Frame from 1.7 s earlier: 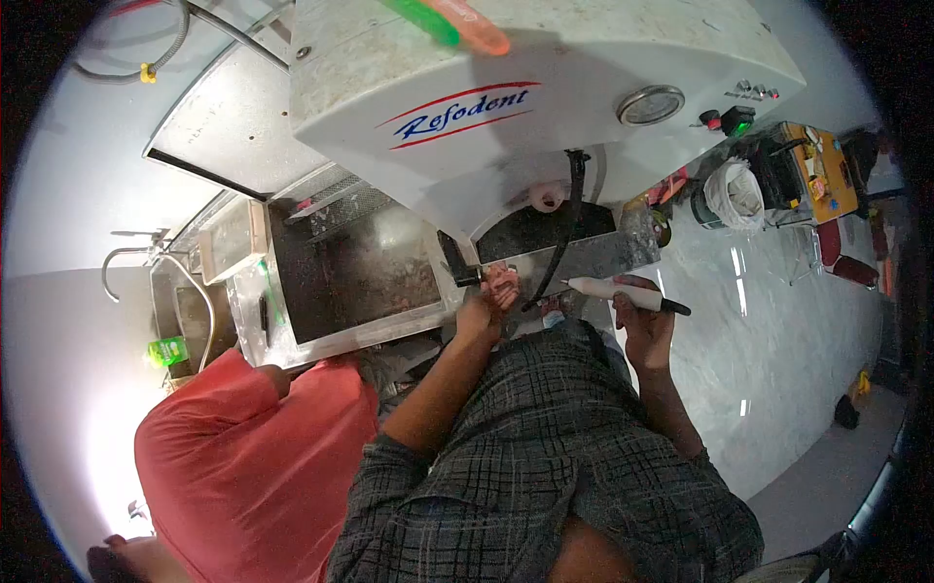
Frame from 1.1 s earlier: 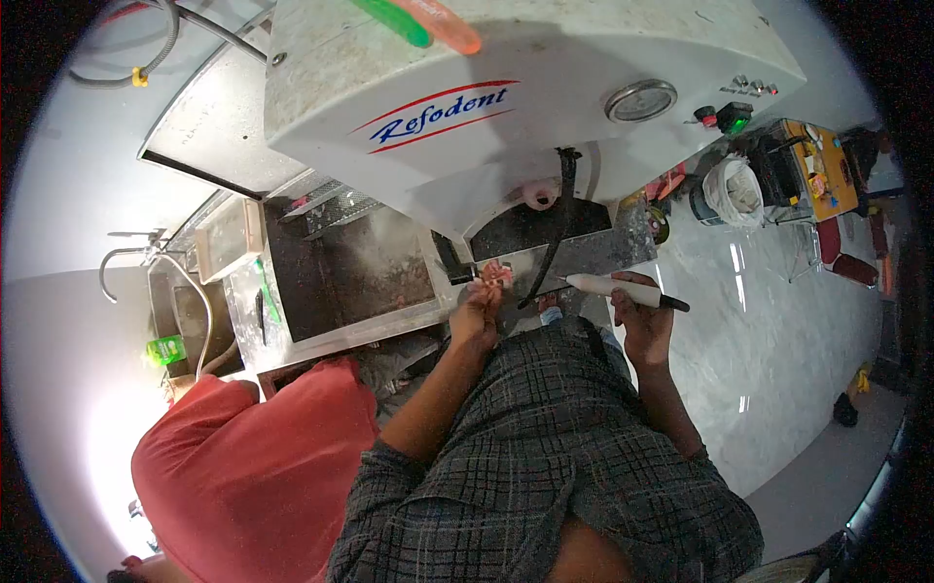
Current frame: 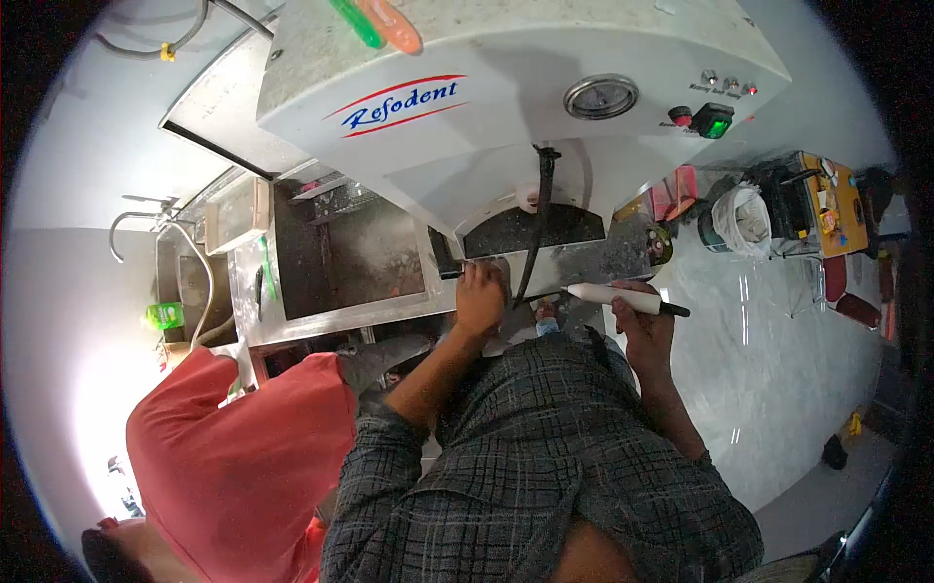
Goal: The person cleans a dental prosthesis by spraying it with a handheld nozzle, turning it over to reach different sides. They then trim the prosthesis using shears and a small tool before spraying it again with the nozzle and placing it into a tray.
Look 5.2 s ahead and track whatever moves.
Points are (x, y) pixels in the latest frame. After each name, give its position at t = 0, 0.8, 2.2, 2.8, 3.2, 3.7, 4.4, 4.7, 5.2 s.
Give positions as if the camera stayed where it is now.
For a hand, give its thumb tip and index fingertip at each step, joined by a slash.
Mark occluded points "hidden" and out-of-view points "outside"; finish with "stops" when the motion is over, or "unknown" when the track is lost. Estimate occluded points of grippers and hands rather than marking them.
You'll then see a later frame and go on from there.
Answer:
white handheld steam nozzle: (620, 297) (524, 281) (393, 269) (401, 265) (426, 258) (442, 278) (488, 303) (505, 306) (530, 304)
pink partial denture with wire clasp: hidden (339, 253) (330, 242) (340, 241) (344, 246) (362, 256) (381, 282) (390, 288) (390, 294)
left hand: (497, 282)/(493, 263) (332, 261)/(340, 257) (323, 250)/(330, 244) (335, 252)/(342, 245) (341, 258)/(349, 251) (358, 268)/(364, 264) (371, 289)/(389, 288) (381, 295)/(396, 287) (388, 307)/(394, 290)
right hand: (616, 298)/(618, 282) (569, 289)/(537, 259) (386, 277)/(397, 245) (383, 279)/(399, 243) (402, 270)/(422, 233) (418, 293)/(434, 248) (457, 322)/(478, 278) (483, 325)/(496, 274) (520, 327)/(531, 279)

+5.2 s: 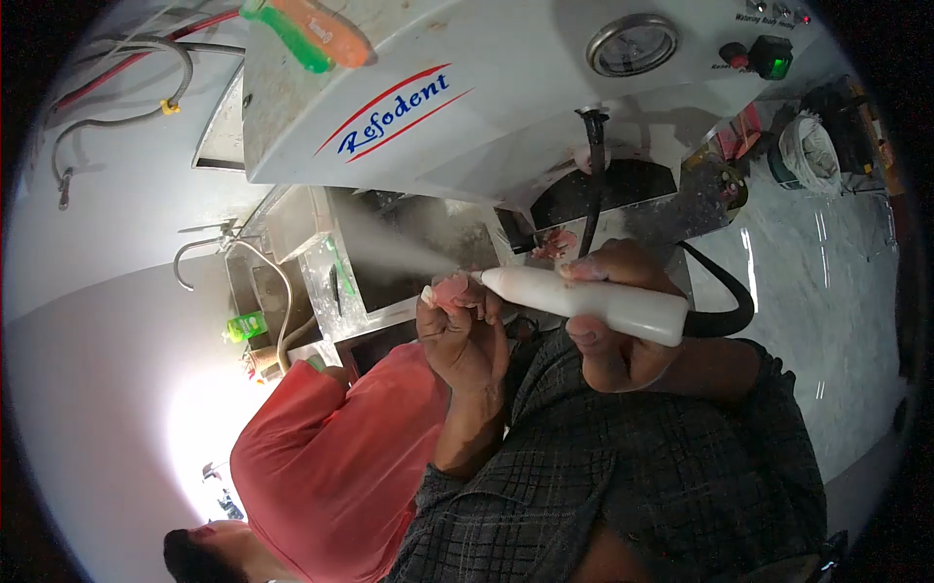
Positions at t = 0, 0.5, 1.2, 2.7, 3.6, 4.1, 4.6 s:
white handheld steam nozzle: (587, 300) (580, 302) (565, 280) (590, 256) (608, 272) (413, 288) (328, 298)
pink partial denture with wire clasp: (450, 290) (463, 269) (452, 264) (517, 268) (430, 289) (345, 280) (321, 278)
left hand: (448, 305)/(454, 286) (455, 284)/(466, 268) (447, 286)/(463, 278) (507, 310)/(512, 290) (410, 281)/(411, 275) (346, 284)/(347, 274) (327, 286)/(324, 282)
right hand: (578, 326)/(585, 271) (571, 328)/(581, 265) (546, 312)/(563, 259) (560, 274)/(578, 253) (630, 276)/(634, 230) (402, 297)/(426, 253) (321, 307)/(334, 277)

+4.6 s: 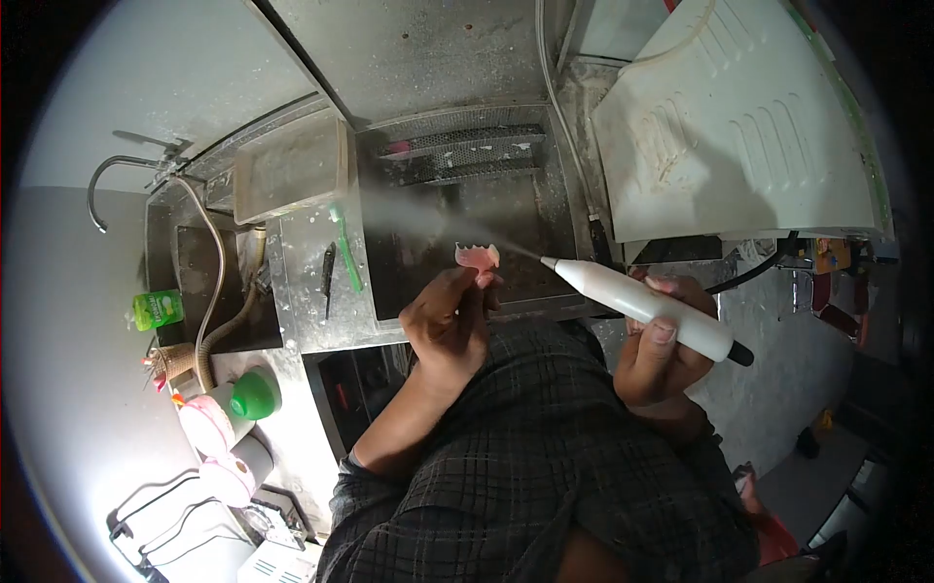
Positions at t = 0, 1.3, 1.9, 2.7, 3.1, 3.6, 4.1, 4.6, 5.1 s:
white handheld steam nozzle: (642, 303) (649, 312) (650, 336) (650, 317) (663, 332) (676, 338) (688, 356) (707, 336) (716, 300)
pink partial denture with wire clasp: (477, 259) (515, 269) (528, 282) (536, 282) (529, 272) (547, 276) (576, 291) (574, 286) (517, 270)
left hand: (482, 275)/(487, 267) (522, 291)/(518, 283) (528, 300)/(531, 294) (530, 299)/(534, 291) (529, 288)/(543, 295) (541, 289)/(556, 305) (560, 306)/(579, 314) (559, 302)/(580, 301) (494, 254)/(524, 277)
right hand: (656, 316)/(660, 276) (654, 313)/(669, 288) (647, 347)/(658, 308) (645, 318)/(658, 293) (656, 332)/(685, 304) (663, 345)/(715, 313) (692, 373)/(705, 325) (724, 345)/(746, 323) (739, 307)/(729, 279)

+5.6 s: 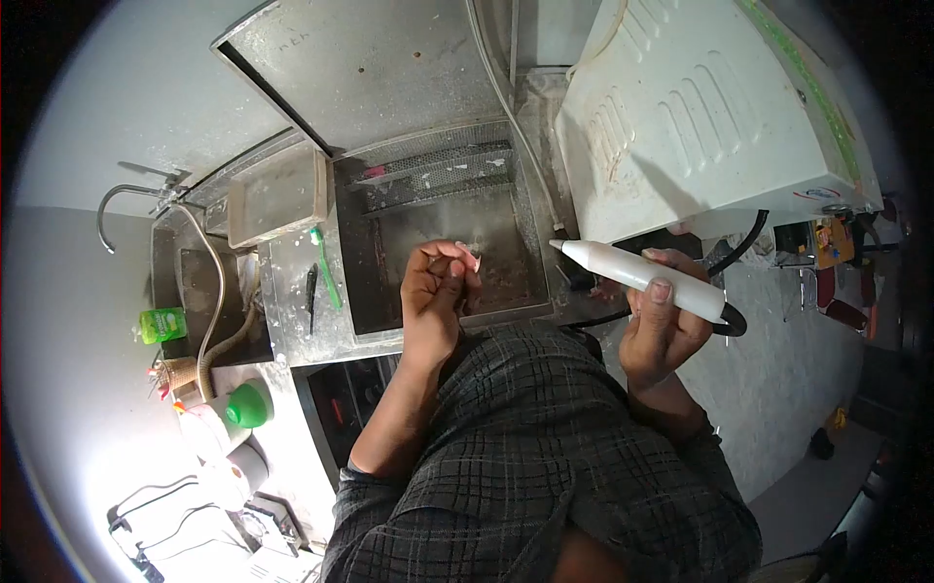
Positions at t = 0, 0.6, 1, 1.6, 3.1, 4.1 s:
white handheld steam nozzle: (642, 277) (633, 276) (624, 293) (437, 291) (453, 275) (547, 290)
pink partial denture with wire clasp: (463, 255) (467, 241) (420, 241) (398, 289) (398, 288) (517, 296)
left hand: (458, 257)/(459, 251) (460, 248)/(469, 247) (413, 263)/(417, 254) (402, 310)/(395, 312) (383, 297)/(390, 293) (482, 309)/(487, 289)
right hand: (662, 280)/(659, 254) (640, 279)/(647, 255) (637, 298)/(650, 274) (423, 294)/(432, 282) (437, 276)/(450, 264) (541, 285)/(537, 272)

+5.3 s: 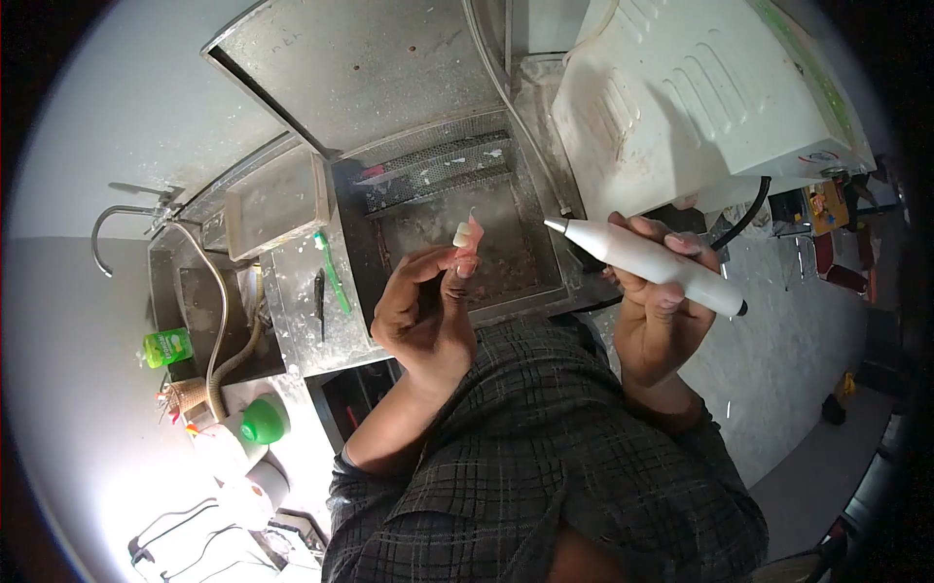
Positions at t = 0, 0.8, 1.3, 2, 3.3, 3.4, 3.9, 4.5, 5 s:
white handheld steam nozzle: (649, 262) (609, 285) (582, 300) (619, 288) (578, 311) (577, 313) (576, 330) (621, 333) (697, 330)
pink partial denture with wire clasp: (467, 239) (465, 245) (439, 265) (427, 295) (456, 267) (455, 270) (475, 284) (504, 287) (592, 280)
left hand: (464, 259)/(459, 248) (462, 266)/(457, 258) (433, 286)/(428, 271) (408, 290)/(412, 277) (457, 287)/(456, 279) (456, 291)/(454, 282) (459, 305)/(463, 294) (496, 305)/(506, 297) (583, 299)/(599, 287)
right hand: (673, 287)/(675, 230) (612, 301)/(627, 249) (576, 308)/(596, 266) (634, 299)/(631, 251) (564, 322)/(584, 282) (565, 321)/(585, 281) (562, 339)/(581, 299) (600, 340)/(625, 306) (677, 340)/(696, 310)

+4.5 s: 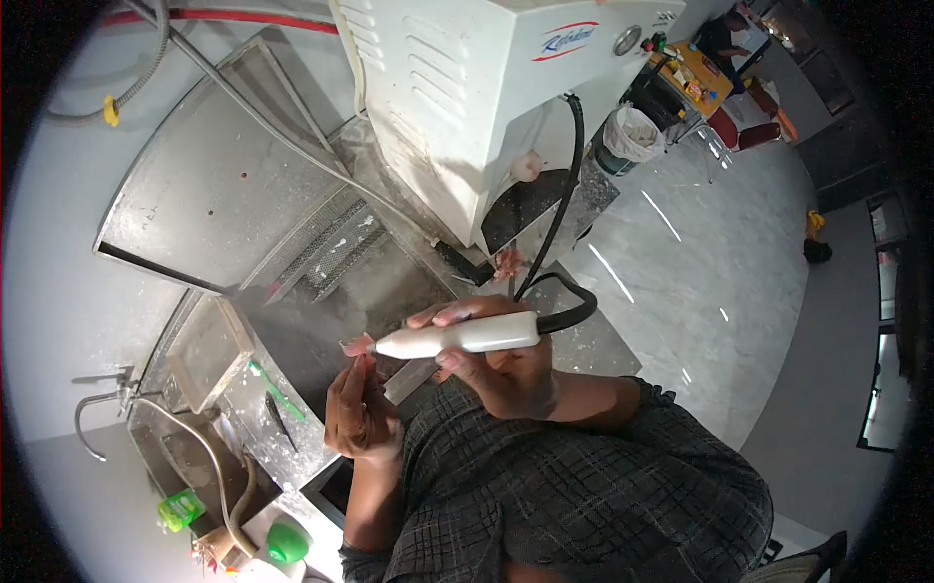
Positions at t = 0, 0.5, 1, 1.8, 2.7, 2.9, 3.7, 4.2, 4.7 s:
white handheld steam nozzle: (460, 337) (545, 289) (578, 262) (612, 250) (627, 252) (640, 256) (598, 250) (473, 258) (439, 292)
pink partial denture with wire clasp: (358, 347) (418, 304) (428, 299) (306, 437) hidden hidden hidden hidden hidden
small pink partial denture: hidden hidden hidden hidden hidden hidden (437, 274) (349, 329) (336, 330)
left hand: (363, 364)/(360, 355) (424, 323)/(423, 307) (432, 313)/(431, 302) (303, 433)/(306, 438) (425, 316)/(418, 309) (495, 289)/(492, 277) (437, 271)/(441, 276) (351, 329)/(361, 322) (338, 344)/(354, 334)
right hand: (445, 352)/(447, 312) (522, 311)/(527, 272) (566, 274)/(566, 245) (620, 242)/(607, 233) (637, 242)/(628, 236) (652, 246)/(641, 240) (602, 241)/(592, 234) (473, 251)/(467, 231) (438, 296)/(436, 265)

